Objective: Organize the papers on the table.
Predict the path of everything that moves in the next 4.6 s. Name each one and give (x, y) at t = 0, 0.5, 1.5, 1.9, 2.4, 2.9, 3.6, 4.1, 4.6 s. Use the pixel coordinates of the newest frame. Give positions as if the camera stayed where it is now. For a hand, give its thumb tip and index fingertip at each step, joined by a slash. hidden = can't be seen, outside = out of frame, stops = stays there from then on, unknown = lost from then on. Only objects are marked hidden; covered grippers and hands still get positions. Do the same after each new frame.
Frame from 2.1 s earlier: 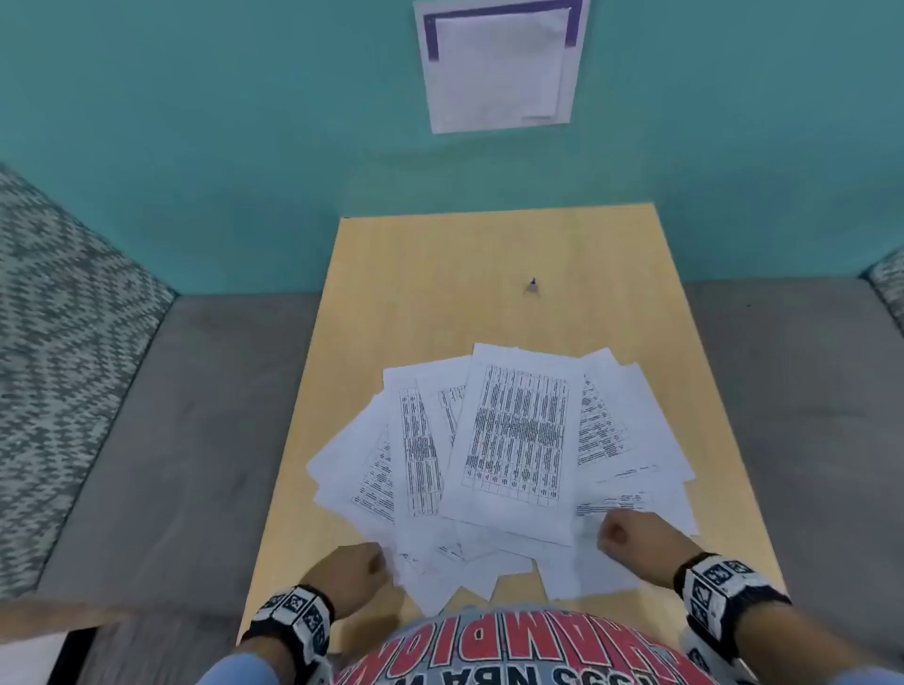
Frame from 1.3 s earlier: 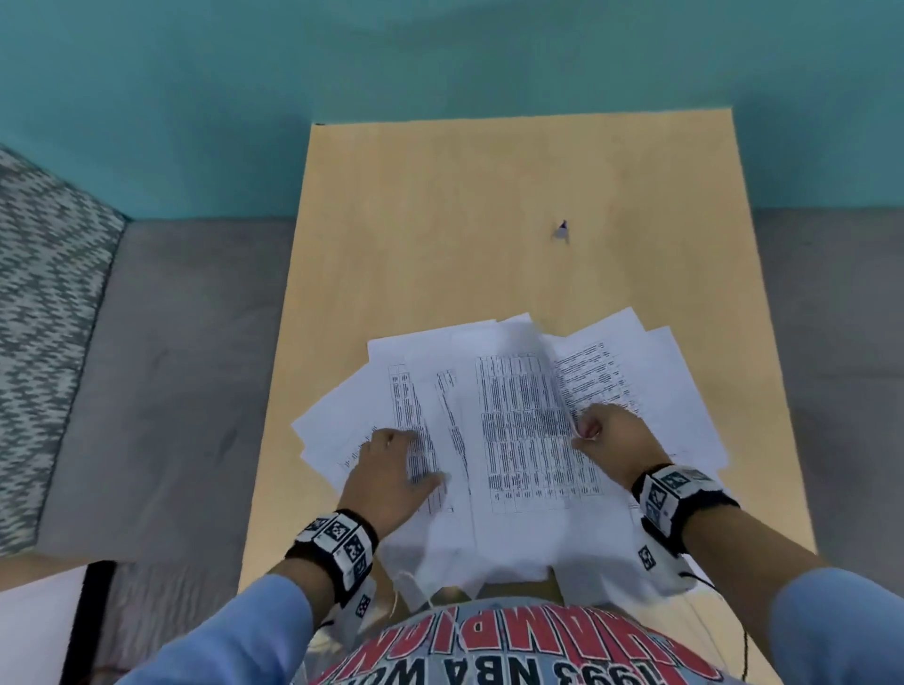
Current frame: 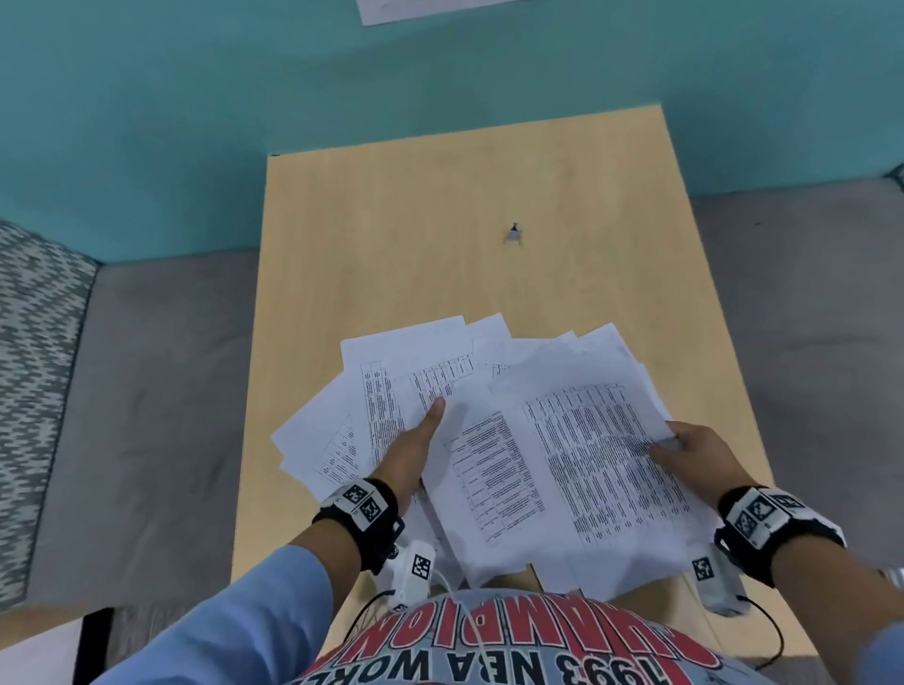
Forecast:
stack of printed papers: (572, 459) (588, 437) (570, 454) (568, 460) (569, 440) (562, 433) (579, 401) (585, 356) (562, 359)
left hand: (444, 396)/(448, 422) (458, 459)/(424, 441) (506, 450)/(496, 440) (509, 439)/(464, 426) (487, 449)/(463, 440) (452, 445)/(411, 454) (427, 422)/(424, 414) (440, 407)/(407, 441) (459, 388)/(449, 396)
right hand: (653, 454)/(643, 451) (638, 457)/(644, 464) (622, 485)/(663, 458) (621, 482)/(650, 453) (613, 478)/(625, 460) (632, 465)/(636, 431) (690, 413)/(672, 368) (635, 403)/(704, 469) (613, 393)/(677, 435)

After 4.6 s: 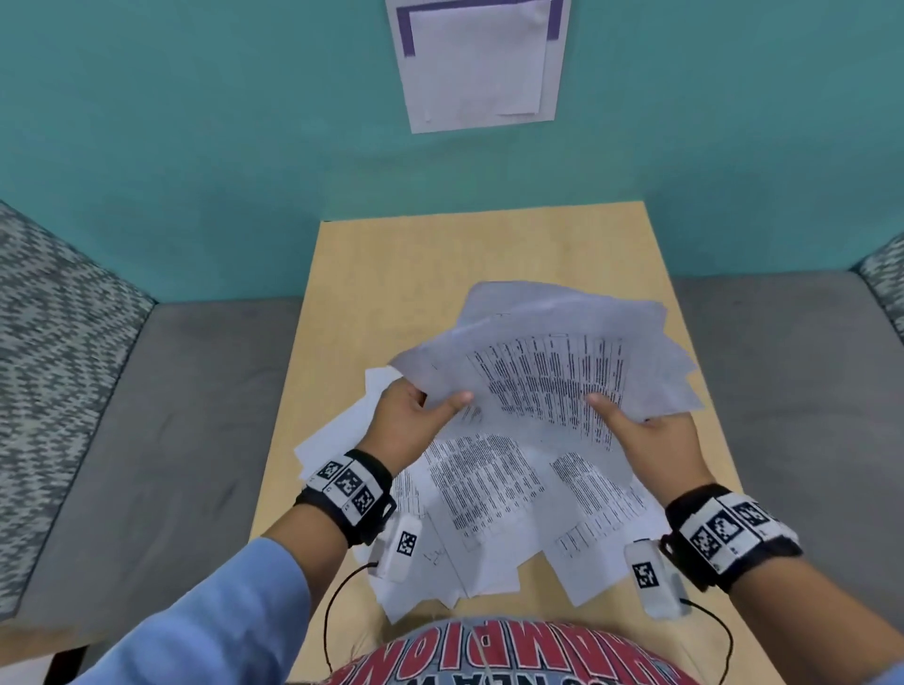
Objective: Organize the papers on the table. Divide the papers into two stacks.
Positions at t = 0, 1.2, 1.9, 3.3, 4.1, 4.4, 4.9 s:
stack of printed papers: (551, 367) (541, 404) (532, 419) (514, 408) (530, 426) (532, 463) (358, 461)
bunch of printed sheets: (600, 501) (600, 501) (600, 501) (600, 501) (600, 501) (600, 501) (564, 469)
left hand: (468, 393)/(460, 399) (473, 399)/(469, 372) (501, 393)/(519, 382) (427, 401)/(427, 376) (462, 432)/(460, 402) (466, 438)/(477, 439) (329, 441)/(304, 467)
right hand: (592, 400)/(641, 431) (594, 413)/(601, 390) (570, 400)/(543, 408) (599, 424)/(607, 407) (597, 446)/(580, 433) (575, 453)/(561, 441) (574, 480)/(627, 452)

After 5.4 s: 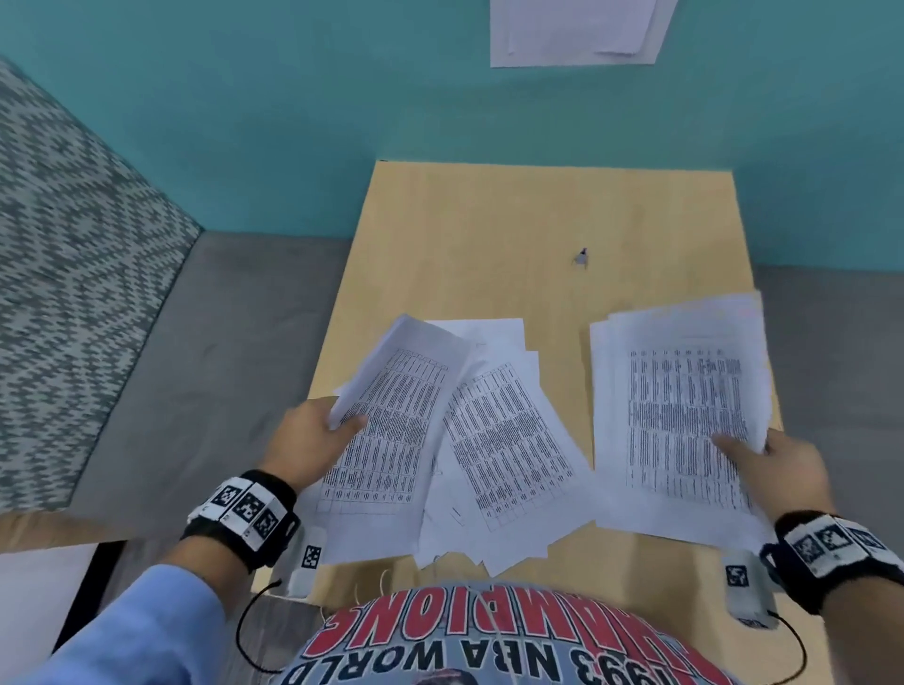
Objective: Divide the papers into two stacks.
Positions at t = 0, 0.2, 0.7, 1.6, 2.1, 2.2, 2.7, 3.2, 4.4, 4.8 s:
stack of printed papers: (388, 438) (378, 437) (308, 441) (331, 455) (318, 452) (320, 451) (321, 446) (406, 424) (600, 424) (598, 428)
bunch of printed sheets: (682, 421) (710, 374) (494, 459) (469, 393) (455, 408) (454, 408) (493, 400) (603, 417) hidden hidden
left hand: (365, 417)/(335, 436) (356, 417)/(324, 437) (281, 431)/(250, 461) (308, 444)/(284, 469) (294, 447)/(266, 468) (295, 446)/(269, 465) (301, 436)/(273, 457) (387, 408)/(357, 427) (535, 426)/(532, 402) (530, 416)/(528, 403)
right hand: (717, 437)/(747, 473) (736, 398)/(739, 414) (539, 460)/(558, 446) (506, 398)/(517, 399) (496, 413)/(521, 395) (497, 411)/(521, 390) (534, 405)/(570, 381) (647, 435)/(650, 411) (650, 446)/(654, 434) (646, 444)/(651, 426)

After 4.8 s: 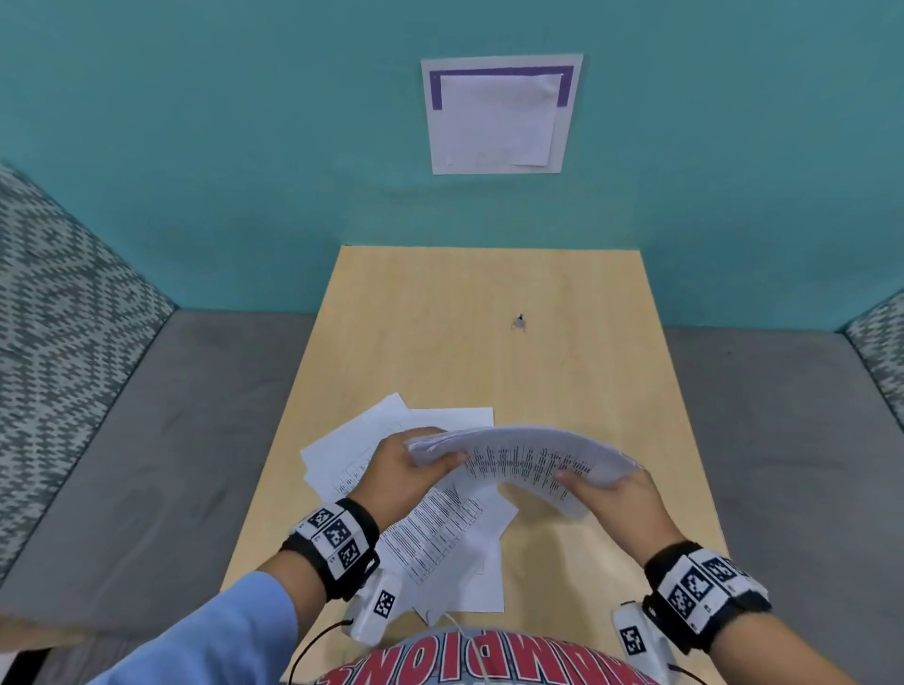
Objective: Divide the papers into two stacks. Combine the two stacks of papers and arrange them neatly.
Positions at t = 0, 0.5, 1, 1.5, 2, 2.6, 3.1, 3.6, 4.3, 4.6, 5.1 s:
stack of printed papers: (520, 460) (522, 466) (512, 440) (502, 449) (539, 469) (293, 440) (255, 480) (283, 482) (302, 495) (354, 484) (479, 460)
bunch of printed sheets: (424, 520) (424, 520) (424, 520) (424, 520) (424, 520) (425, 505) (415, 508) (439, 508) (486, 516) (555, 480) (562, 435)
left hand: (461, 453)/(460, 442) (481, 436)/(501, 420) (402, 439)/(407, 431) (415, 452)/(411, 424) (476, 453)/(494, 421) (260, 421)/(224, 455) (229, 469)/(186, 500) (260, 467)/(224, 493) (276, 481)/(234, 505) (331, 466)/(296, 488) (424, 438)/(430, 428)
right hand: (562, 473)/(564, 456) (557, 443)/(532, 448) (598, 462)/(600, 450) (583, 472)/(578, 457) (583, 467)/(564, 454) (435, 486)/(475, 459) (430, 502)/(445, 493) (478, 511)/(498, 510) (507, 535)/(529, 525) (583, 502)/(598, 520) (604, 446)/(598, 421)

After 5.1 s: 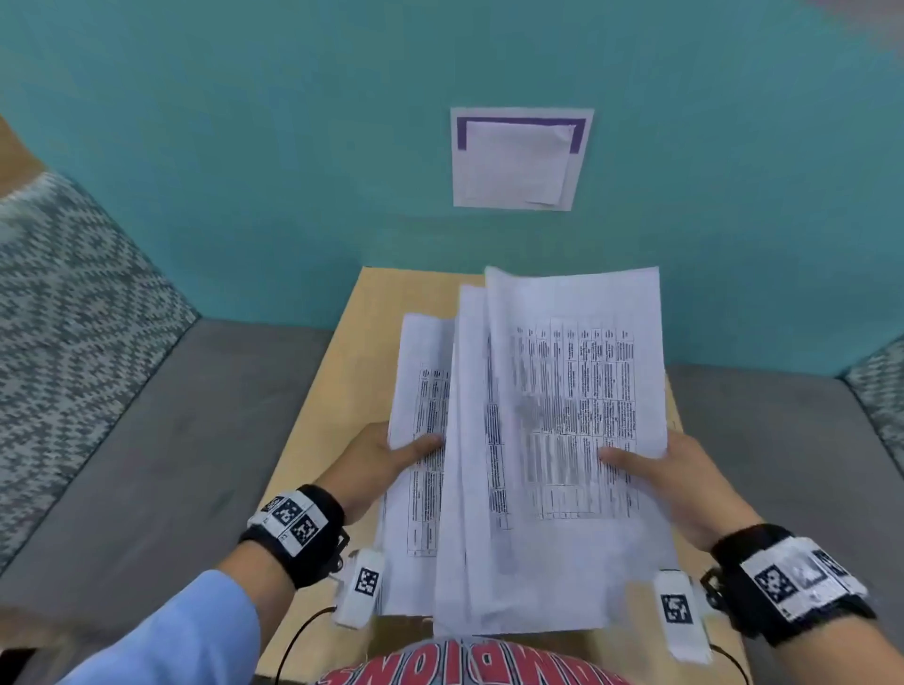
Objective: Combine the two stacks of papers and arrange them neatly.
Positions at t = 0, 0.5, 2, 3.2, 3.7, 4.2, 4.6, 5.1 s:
stack of printed papers: (487, 459) (525, 423) (511, 471) (524, 411) (501, 424) (498, 422) (505, 442) (513, 452)
left hand: (438, 435)/(443, 429) (457, 437)/(456, 418) (470, 466)/(466, 439) (435, 396)/(438, 386) (429, 428)/(423, 422) (536, 462)/(558, 398) (508, 442)/(494, 444) (445, 415)/(414, 420)
right hand: (604, 450)/(599, 429) (570, 446)/(568, 420) (545, 482)/(548, 461) (604, 414)/(599, 394) (565, 434)/(567, 431) (561, 456)/(556, 438) (561, 457)/(541, 449) (586, 445)/(575, 434)

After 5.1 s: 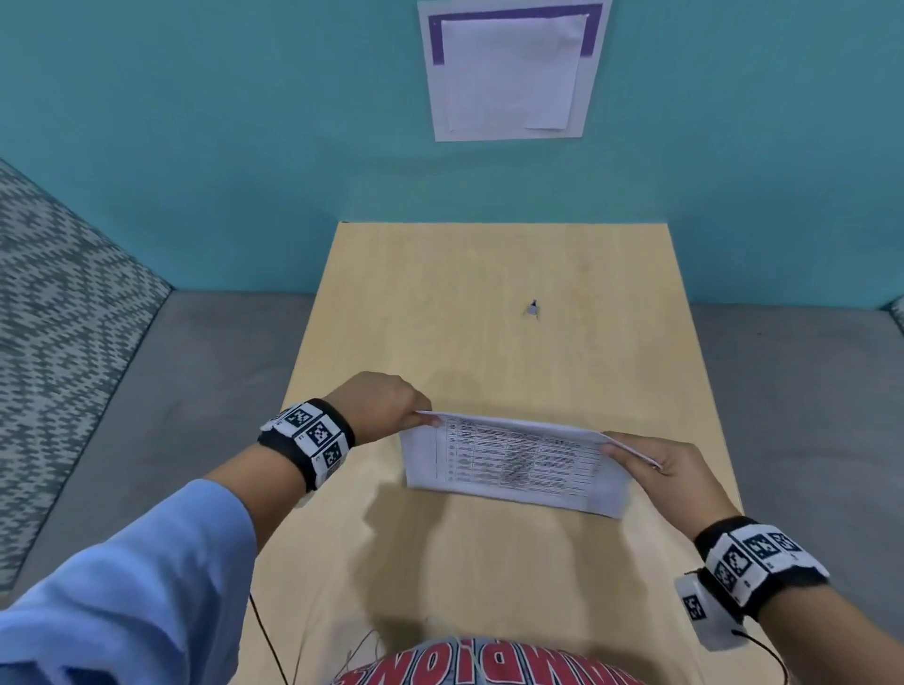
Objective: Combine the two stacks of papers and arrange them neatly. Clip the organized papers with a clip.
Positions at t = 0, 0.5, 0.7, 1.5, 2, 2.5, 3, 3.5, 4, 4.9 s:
stack of printed papers: (520, 460) (468, 496) (470, 482) (502, 442) (487, 439) (429, 406) (426, 420) (439, 412) (474, 467) (459, 524)
small binder clip: (533, 309) (533, 309) (533, 309) (533, 309) (533, 309) (533, 309) (531, 304) (557, 353) (627, 474) (612, 498)
left hand: (438, 418)/(404, 422) (455, 412)/(434, 427) (469, 416)/(439, 420) (442, 414)/(444, 419) (429, 374)/(441, 377) (385, 361)/(379, 383) (380, 382)/(385, 395) (389, 377)/(400, 382) (416, 412)/(433, 411) (397, 461)/(413, 464)
right hand: (608, 450)/(594, 439) (463, 450)/(465, 403) (496, 441)/(494, 459) (553, 432)/(549, 424) (543, 388)/(536, 398) (531, 329)/(534, 319) (527, 330)/(521, 304) (542, 359)/(537, 353) (621, 478)/(624, 474) (617, 524)/(617, 495)

